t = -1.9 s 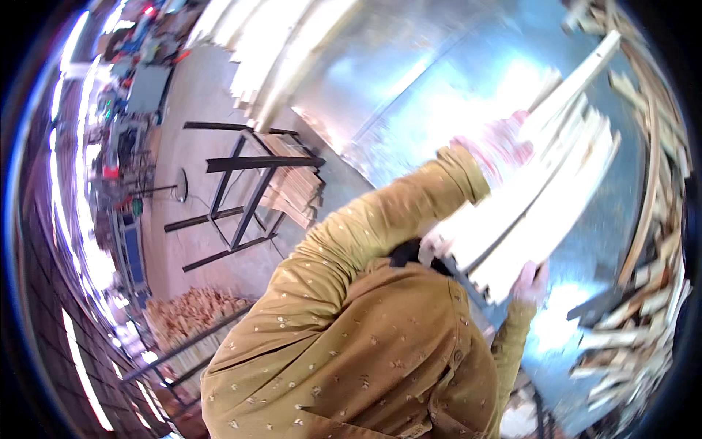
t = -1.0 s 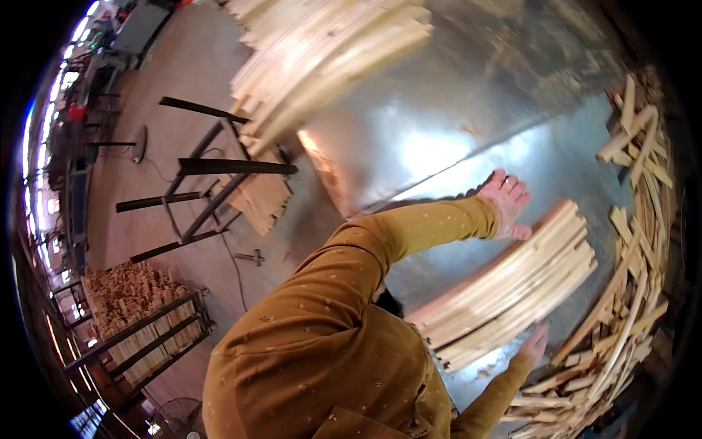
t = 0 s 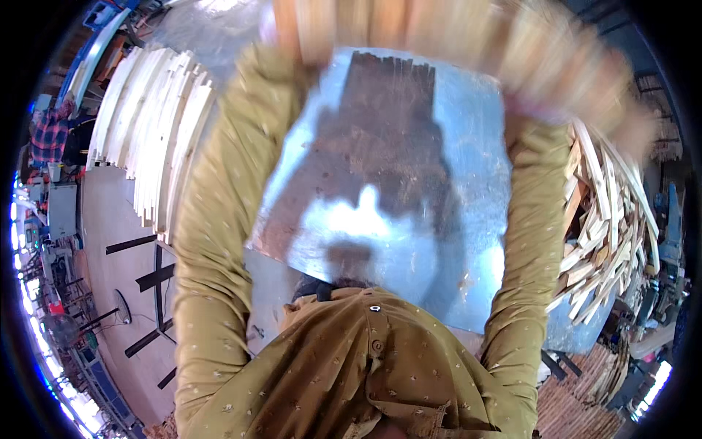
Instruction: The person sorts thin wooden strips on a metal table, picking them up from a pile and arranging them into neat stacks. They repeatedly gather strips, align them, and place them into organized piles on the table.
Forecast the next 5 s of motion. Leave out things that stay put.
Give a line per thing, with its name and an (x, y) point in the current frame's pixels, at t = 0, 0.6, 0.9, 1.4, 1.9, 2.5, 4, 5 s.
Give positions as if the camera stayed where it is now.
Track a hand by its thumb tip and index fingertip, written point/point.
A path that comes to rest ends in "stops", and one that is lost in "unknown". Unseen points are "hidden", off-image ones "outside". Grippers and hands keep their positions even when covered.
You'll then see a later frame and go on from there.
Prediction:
bundle of curved wooden strips: (450, 38) (318, 163) (251, 160) (233, 149) stops
orange-brown wooden strip: (539, 138) (539, 138) (539, 138) (539, 138) (530, 148) (505, 200) (495, 413) (522, 424)
pale curved wooden strip: hidden hidden hidden hidden (567, 194) (545, 204) (498, 146) (498, 200)
left hand: (372, 43)/(366, 7) (279, 162)/(272, 150) (221, 161)/(209, 159) (253, 200)/(237, 177) (481, 237)/(475, 228) (487, 212)/(499, 222) (478, 216)/(469, 202) (493, 256)/(487, 246)
right hand: (501, 71)/(513, 57) (335, 179)/(373, 157) (257, 183)/(298, 154) (384, 180)/(401, 160) (517, 221)/(537, 211) (537, 238)/(546, 223) (490, 413)/(487, 411) (537, 386)/(544, 384)

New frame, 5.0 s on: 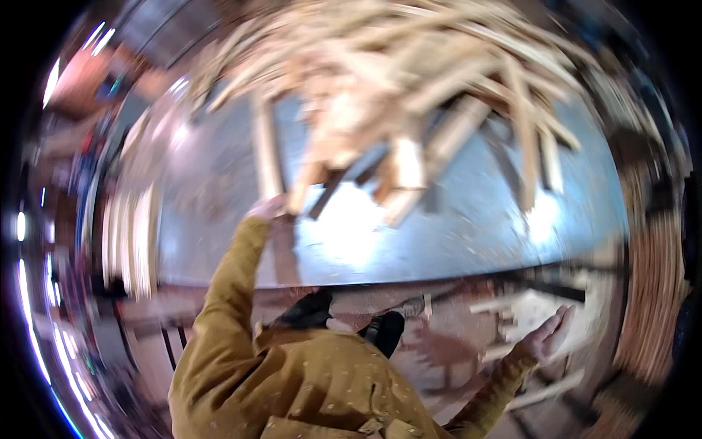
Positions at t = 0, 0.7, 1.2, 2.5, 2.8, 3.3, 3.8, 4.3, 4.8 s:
pale curved wooden strip: (267, 154) (263, 171) (268, 151) (267, 139) (243, 173) (225, 189) (218, 201) (205, 214) (205, 214)
light wooden strip: hidden (274, 133) (285, 156) (257, 167) (252, 179) (251, 176) (222, 201) (209, 213) (209, 213)
long curved wooden strip: hidden (263, 60) (263, 60) (263, 60) (263, 60) (263, 60) (263, 60) (336, 54) (249, 148)
yellowish wooden strip: hidden (296, 47) (296, 47) (296, 47) (296, 47) (296, 47) (296, 47) (296, 47) (369, 56)
left hand: (274, 190)/(272, 189) (249, 213)/(271, 212) (265, 212)/(275, 207) (247, 167)/(251, 168) (228, 207)/(239, 199) (230, 241)/(225, 231) (221, 256)/(212, 247) (219, 195)/(202, 184) (246, 194)/(250, 187)
right hand: (534, 313)/(548, 301) (277, 174)/(291, 150) (269, 188)/(291, 180) (265, 196)/(271, 197) (261, 199)/(272, 177) (247, 205)/(249, 195) (274, 95)/(263, 72) (343, 52)/(346, 38) (367, 88)/(355, 59)

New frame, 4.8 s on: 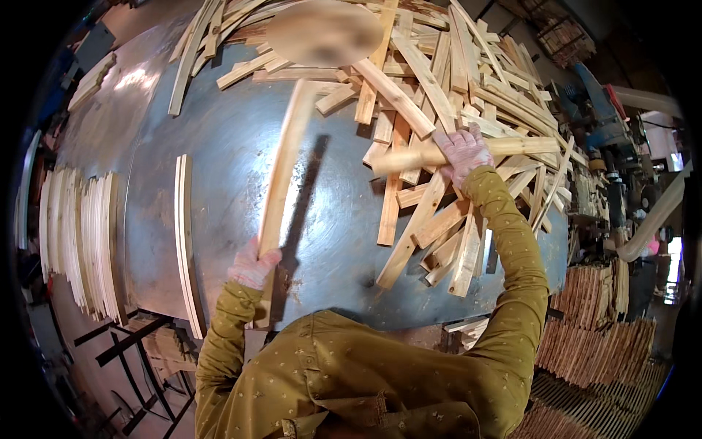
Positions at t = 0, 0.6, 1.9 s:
long curved wooden strip: (279, 192) (141, 247) (145, 268)
yellowish wooden strip: (466, 151) (355, 69) (271, 242)
left hand: (275, 255)/(271, 240) (164, 286)/(159, 286) (219, 271)/(210, 262)
right hand: (442, 172)/(439, 133) (383, 142)/(381, 112) (279, 215)/(264, 223)

